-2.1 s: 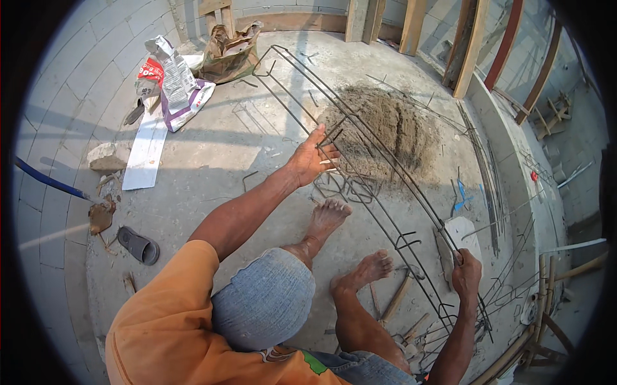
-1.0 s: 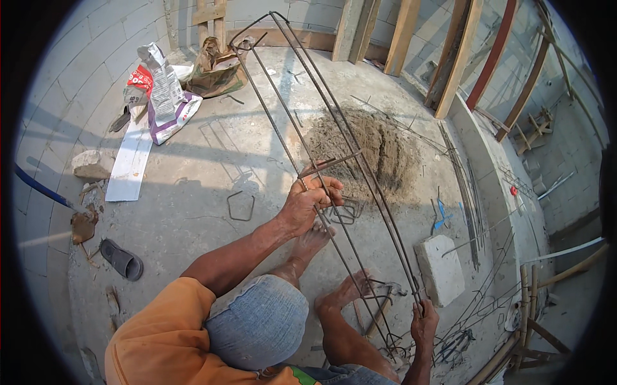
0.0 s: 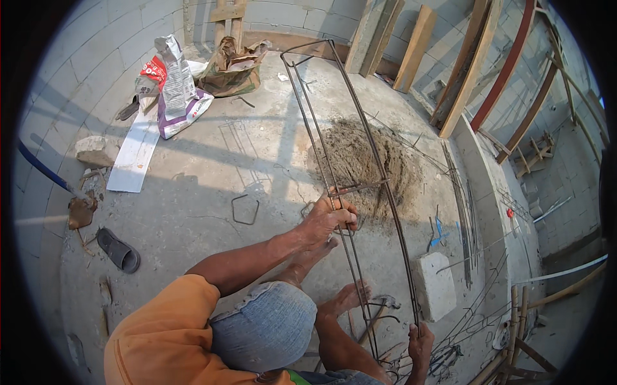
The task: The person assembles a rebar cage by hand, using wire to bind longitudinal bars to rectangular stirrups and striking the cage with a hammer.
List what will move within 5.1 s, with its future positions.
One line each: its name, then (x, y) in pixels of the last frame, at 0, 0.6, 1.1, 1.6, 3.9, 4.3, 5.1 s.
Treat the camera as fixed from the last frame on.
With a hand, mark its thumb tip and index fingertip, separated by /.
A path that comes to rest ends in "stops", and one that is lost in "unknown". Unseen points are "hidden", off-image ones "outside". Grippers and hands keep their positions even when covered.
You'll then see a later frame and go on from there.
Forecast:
rebar cage: (361, 193) (365, 203) (362, 212) (385, 184) (307, 272) (307, 269) (329, 260)
hacksaw blade with cloth-wrapped handle: (387, 356) (387, 356) (387, 356) hidden (343, 343) (338, 340) (361, 278)
left hand: (352, 214)/(353, 210) (359, 214)/(353, 193) (349, 203)/(347, 202) (369, 192)/(366, 193) (304, 227)/(302, 234) (305, 223)/(303, 229) (322, 244)/(307, 247)
right hand: (412, 323)/(413, 328) (413, 321)/(412, 330) (385, 313)/(395, 303) (374, 290)/(376, 281) (360, 353)/(362, 352) (348, 357)/(353, 354) (361, 296)/(370, 283)

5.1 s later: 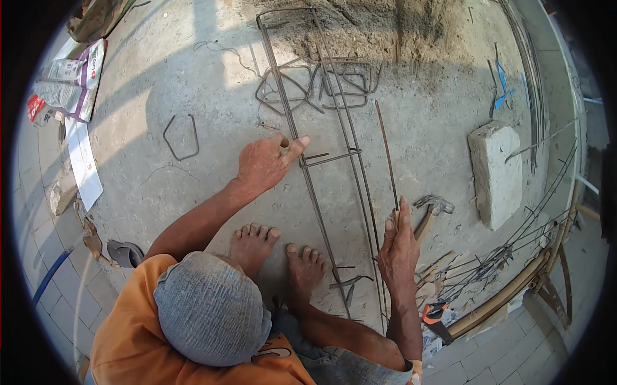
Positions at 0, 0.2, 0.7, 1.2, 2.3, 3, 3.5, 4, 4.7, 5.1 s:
rebar cage: (331, 164) (336, 164) (334, 168) (335, 177) (331, 177) (329, 174) stops
hacksaw blade with cloth-wrapped handle: (392, 178) (377, 175) (365, 172) (361, 172) (357, 180) (365, 172) (364, 180) (358, 167) (361, 170) (361, 187)
left hand: (309, 143)/(290, 150) (348, 149)/(336, 134) (342, 165)/(326, 164) (344, 174)/(328, 175) (341, 172)/(327, 174) (339, 169)/(325, 171) (342, 172)/(326, 173) (344, 172)/(327, 173) (343, 169)/(326, 171) (340, 168)/(323, 170)
right hand: (391, 223)/(406, 199) (380, 216)/(395, 190) (374, 216)/(383, 187) (368, 217)/(380, 188) (359, 225)/(375, 193) (366, 216)/(381, 185) (366, 219)/(378, 192) (362, 205)/(373, 179) (368, 210)/(378, 184) (366, 219)/(378, 195)

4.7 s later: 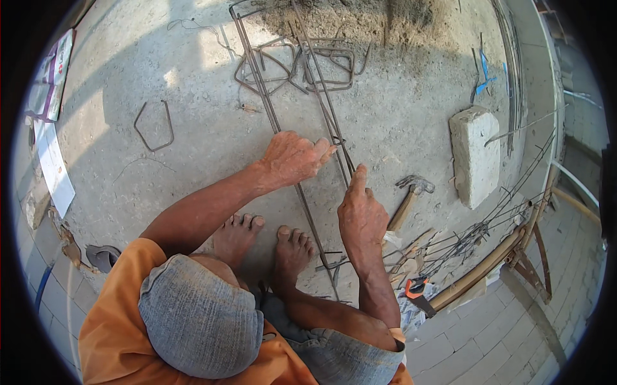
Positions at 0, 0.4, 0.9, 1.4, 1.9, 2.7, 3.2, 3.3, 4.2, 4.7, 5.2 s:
hacksaw blade with cloth-wrapped handle: (347, 154) (347, 171) (355, 163) (355, 177) (354, 165) (356, 164) (354, 160) (355, 158) (341, 145) (355, 156) (352, 160)
right hand: (355, 194)/(365, 168) (353, 204)/(365, 179) (358, 197)/(370, 173) (357, 209)/(366, 192) (357, 193)/(365, 173) (360, 200)/(371, 174) (369, 204)/(379, 169) (371, 203)/(376, 164) (349, 192)/(355, 150) (359, 202)/(367, 165) (360, 202)/(367, 166)

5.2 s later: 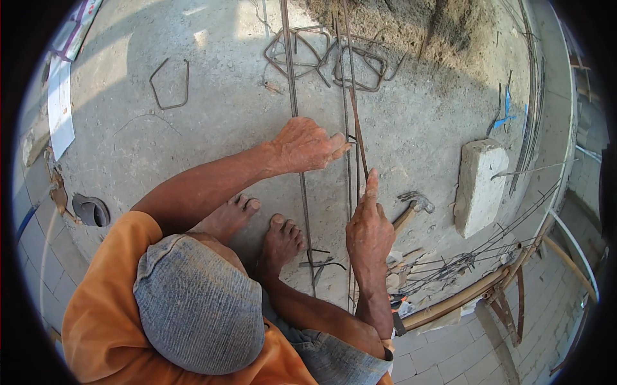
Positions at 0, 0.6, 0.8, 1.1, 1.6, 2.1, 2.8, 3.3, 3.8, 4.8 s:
hacksaw blade with cloth-wrapped handle: (364, 161) (362, 134) (360, 142) (367, 150) (360, 129) (361, 130) (362, 132) (373, 159) (359, 131) (362, 132)
right hand: (363, 204)/(379, 170) (358, 186)/(374, 150) (354, 188)/(372, 154) (362, 192)/(379, 159) (357, 172)/(372, 138) (351, 182)/(365, 149) (360, 176)/(374, 140) (364, 206)/(381, 172) (359, 175)/(372, 140) (360, 175)/(374, 141)

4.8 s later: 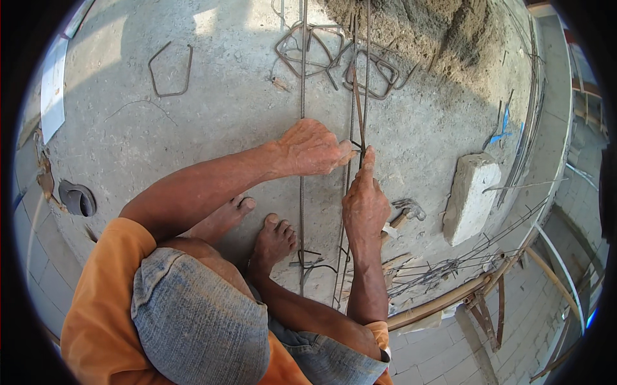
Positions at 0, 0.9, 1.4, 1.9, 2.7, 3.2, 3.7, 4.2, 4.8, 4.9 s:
hacksaw blade with cloth-wrapped handle: (362, 137) (362, 157) (359, 149) (363, 159) (355, 127) (360, 152) (357, 139) (360, 128) (363, 138) (359, 139)
right hand: (357, 179)/(375, 146) (353, 189)/(372, 156) (357, 194)/(375, 161) (352, 195)/(371, 160) (349, 179)/(366, 142) (349, 190)/(369, 156) (350, 186)/(370, 152) (352, 178)/(372, 141) (358, 184)/(377, 148) (356, 190)/(375, 155)

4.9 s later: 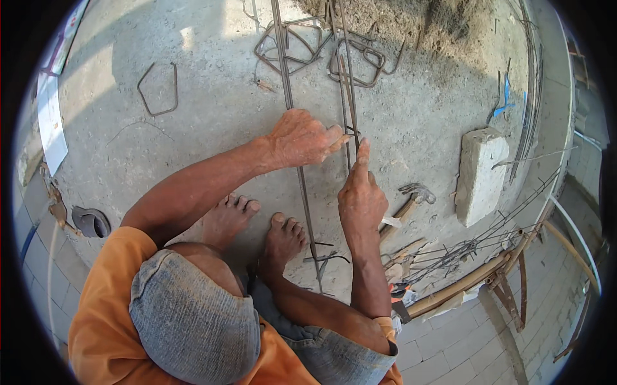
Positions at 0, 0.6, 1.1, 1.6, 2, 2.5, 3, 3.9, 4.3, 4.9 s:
rebar cage: (327, 143) (330, 146) (328, 140) (326, 143) (330, 148) (328, 142) (327, 143) (322, 143) (324, 152) (339, 149)
hacksaw blade with cloth-wrapped handle: (356, 131) (358, 131) (358, 143) (354, 146) (358, 160) (355, 126) (356, 139) (394, 178) (386, 175) (386, 175)
left hand: (344, 142)/(323, 141) (342, 142)/(323, 139) (337, 137)/(317, 135) (337, 139)/(318, 136) (339, 142)/(320, 140) (340, 140)/(322, 137) (336, 142)/(317, 141) (346, 130)/(340, 128) (347, 141)/(342, 147) (347, 117)/(342, 143)
right hand: (359, 183)/(373, 145) (356, 183)/(373, 146) (351, 187)/(367, 152) (352, 189)/(367, 154) (352, 191)/(370, 156) (351, 178)/(368, 141) (350, 183)/(367, 153) (378, 194)/(398, 185) (339, 211)/(363, 187) (335, 216)/(363, 199)

